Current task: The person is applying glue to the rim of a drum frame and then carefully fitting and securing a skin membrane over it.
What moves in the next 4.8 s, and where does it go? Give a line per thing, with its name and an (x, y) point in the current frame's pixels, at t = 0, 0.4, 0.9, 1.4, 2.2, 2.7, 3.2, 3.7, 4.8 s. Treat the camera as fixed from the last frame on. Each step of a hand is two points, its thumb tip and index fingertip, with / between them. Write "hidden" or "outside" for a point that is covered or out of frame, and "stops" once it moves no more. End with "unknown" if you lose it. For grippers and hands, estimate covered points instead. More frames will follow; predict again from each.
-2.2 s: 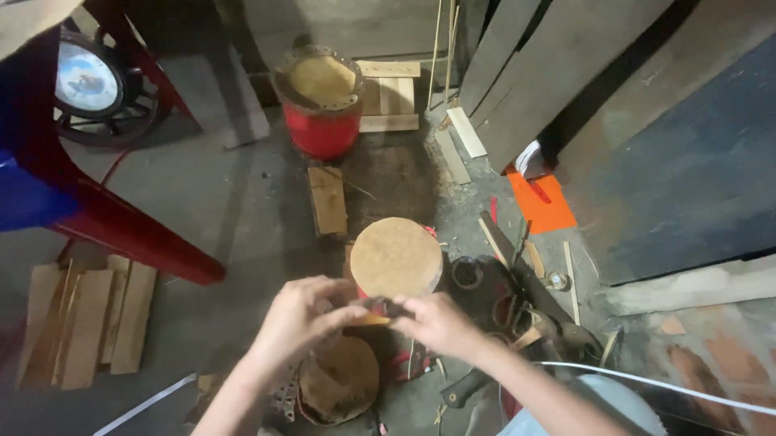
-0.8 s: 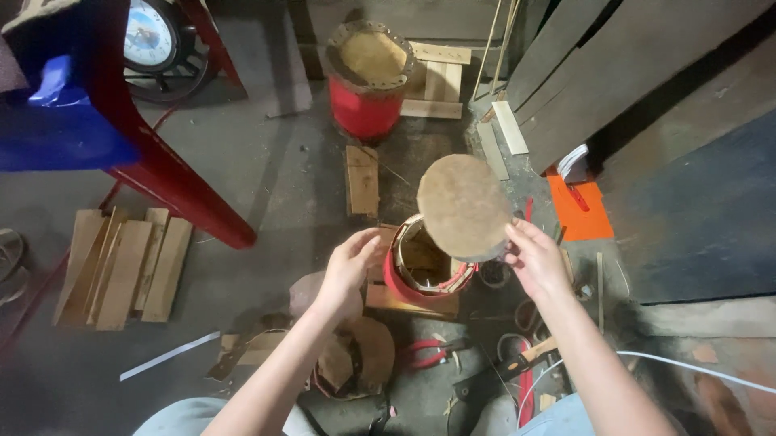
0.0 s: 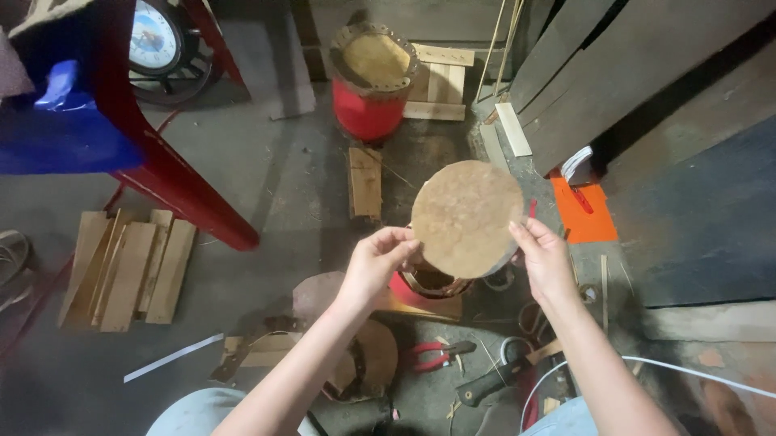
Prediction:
round tan drum skin: (467, 219) (446, 252) (437, 257) (436, 258) (437, 259) (437, 258) stops
left hand: (418, 244)/(417, 238) (401, 247)/(399, 237) (393, 261)/(390, 250) (394, 260)/(392, 255) (396, 259)/(393, 257) (397, 259)/(392, 253) (420, 278)/(394, 223) (413, 271)/(399, 228) (394, 250)/(381, 213)
right hand: (518, 224)/(509, 221) (486, 244)/(485, 243) (476, 249)/(483, 240) (475, 251)/(484, 243) (480, 252)/(485, 241) (480, 253)/(483, 241) (469, 252)/(488, 230) (465, 255)/(476, 228) (483, 245)/(488, 231)

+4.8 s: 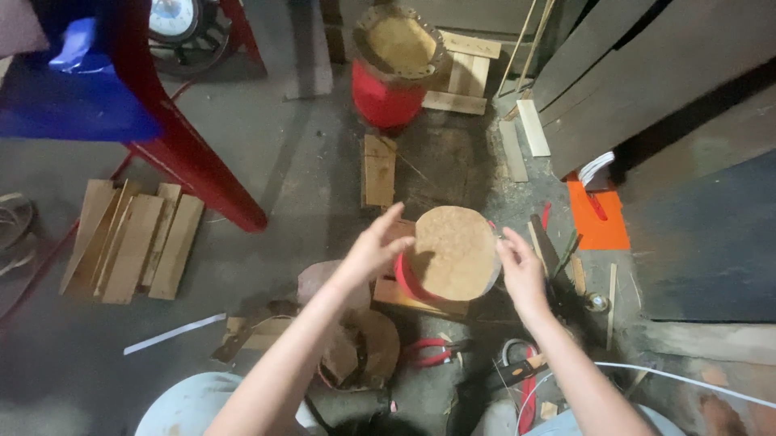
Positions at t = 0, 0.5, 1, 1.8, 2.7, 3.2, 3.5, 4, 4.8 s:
furry perforated hide strip with pale underside: (247, 327) (247, 327) (245, 331) (314, 209) (476, 364) (508, 336) (508, 352) (503, 307) (489, 227)
left hand: (410, 243)/(399, 204) (312, 305)/(316, 307) (297, 316)/(296, 296) (331, 227)/(330, 228) (383, 317)/(381, 316) (398, 306)/(394, 298) (383, 331)/(378, 318) (345, 271)/(342, 261) (358, 229)/(368, 229)
right hand: (500, 245)/(505, 231) (539, 237)/(537, 225) (543, 243)/(541, 227) (543, 236)/(541, 222) (535, 289)/(529, 290) (574, 265)/(558, 266) (570, 270)/(557, 278) (583, 263)/(579, 270) (544, 247)/(544, 234)

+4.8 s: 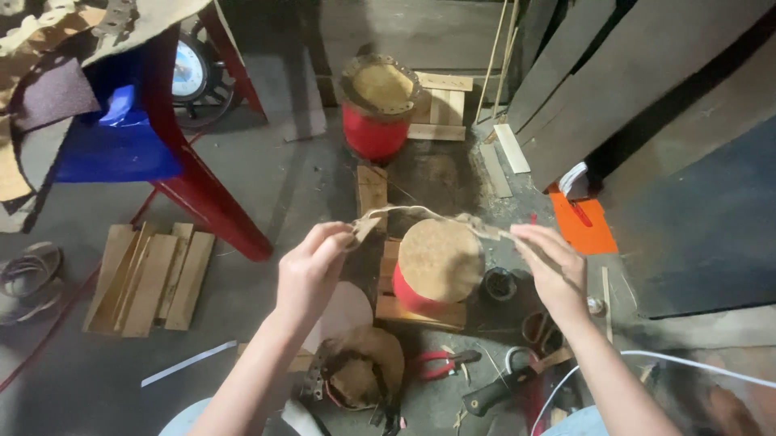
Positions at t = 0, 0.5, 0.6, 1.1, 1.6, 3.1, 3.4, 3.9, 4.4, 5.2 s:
furry perforated hide strip with pale underside: (430, 214) (438, 185) (440, 186) (435, 195) (426, 218) (446, 189) (451, 183) (456, 185) (379, 219) (371, 245)
left hand: (344, 240)/(352, 238) (369, 216)/(372, 219) (371, 220)/(375, 223) (359, 220)/(364, 219) (358, 233)/(359, 232) (379, 254)/(377, 256) (372, 250)/(364, 257) (365, 248)/(348, 223) (290, 264)/(311, 250) (284, 258)/(271, 201)
right hand: (514, 244)/(511, 232) (493, 208)/(496, 195) (495, 210)/(499, 195) (486, 213)/(490, 199) (478, 222)/(480, 212) (504, 213)/(514, 198) (515, 222)/(526, 200) (548, 237)/(551, 215) (434, 311)/(426, 301) (419, 324)/(413, 311)

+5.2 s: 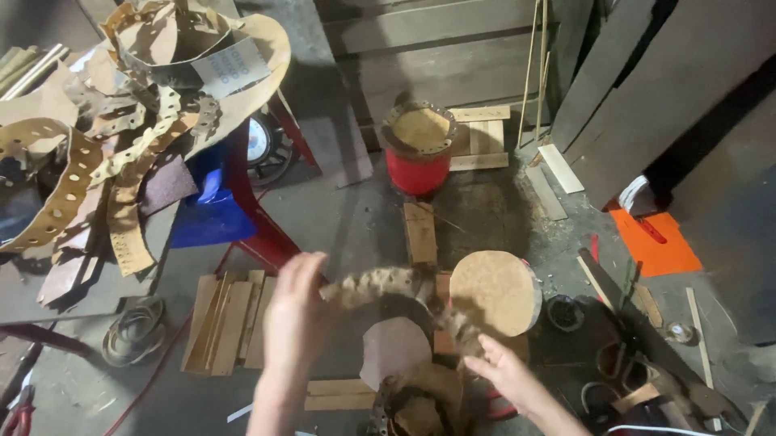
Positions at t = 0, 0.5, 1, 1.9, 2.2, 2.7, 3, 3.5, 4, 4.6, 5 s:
furry perforated hide strip with pale underside: (412, 285) (356, 358) stops
long curled perforated strip with red tip: (70, 184) (308, 187) (516, 190) (547, 303) (544, 300) (534, 251) (520, 252) (520, 266) (522, 267) (520, 268) (514, 265)
right hand: (466, 361)/(459, 349) (450, 393)/(444, 372) (529, 328)/(498, 297) (567, 330)/(548, 302) (593, 330)/(581, 294) (548, 260)/(544, 256) (529, 260)/(526, 257) (534, 282)/(523, 274) (536, 289)/(523, 270) (530, 276)/(526, 270) (524, 275)/(524, 269)

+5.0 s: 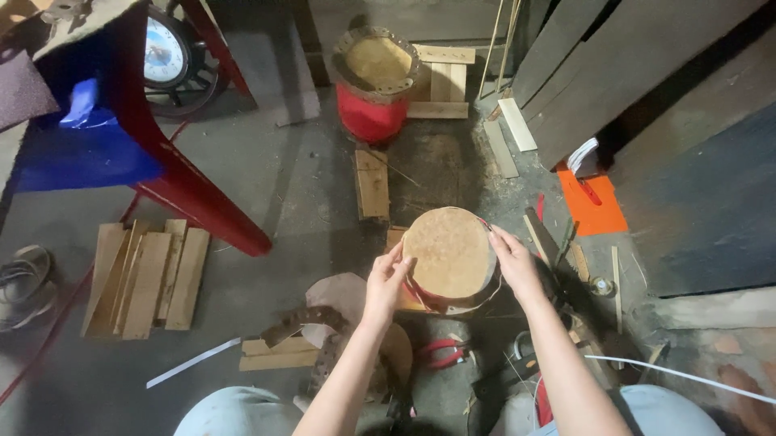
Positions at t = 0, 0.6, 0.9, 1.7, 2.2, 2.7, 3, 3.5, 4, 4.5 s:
round tan drum skin: (450, 253) (452, 252) (463, 241) (562, 309) (447, 385) stops
long curled perforated strip with red tip: (487, 224) (468, 306) (412, 231) (474, 215) (476, 214) (486, 219) (487, 221) (481, 223) stops
right hand: (492, 235)/(492, 228) (492, 239)/(494, 243) (509, 232)/(504, 232) (555, 318)/(553, 320) (500, 319)/(496, 315) (505, 262)/(505, 250) (511, 262)/(509, 257) (502, 277)/(501, 270) (485, 286)/(490, 274) (473, 288)/(489, 272)

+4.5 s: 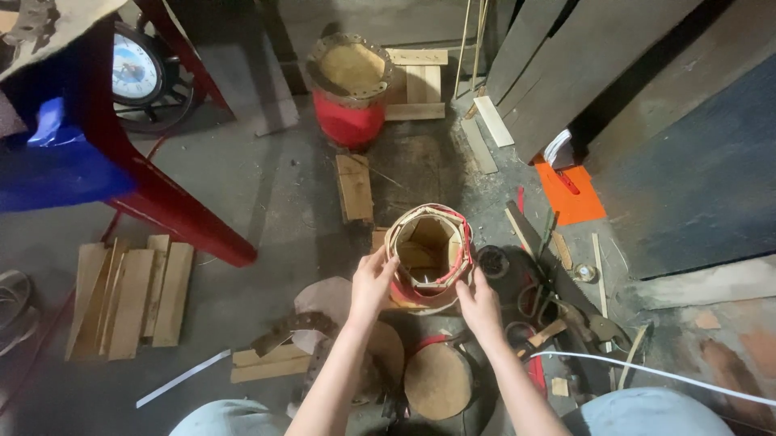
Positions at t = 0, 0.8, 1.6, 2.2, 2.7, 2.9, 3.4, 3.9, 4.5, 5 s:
left hand: (398, 259)/(387, 248) (418, 300)/(386, 245) (412, 296)/(389, 239) (419, 296)/(390, 239) (416, 293)/(392, 249) (405, 290)/(392, 254) (411, 297)/(395, 245) (406, 302)/(397, 243) (409, 292)/(390, 240) (412, 293)/(380, 240)
right hand: (455, 283)/(470, 266) (430, 315)/(473, 265) (440, 302)/(462, 276) (444, 302)/(442, 296) (432, 304)/(431, 299) (434, 301)/(432, 297) (442, 293)/(436, 300) (436, 286)/(423, 300) (415, 289)/(426, 282) (411, 286)/(417, 282)

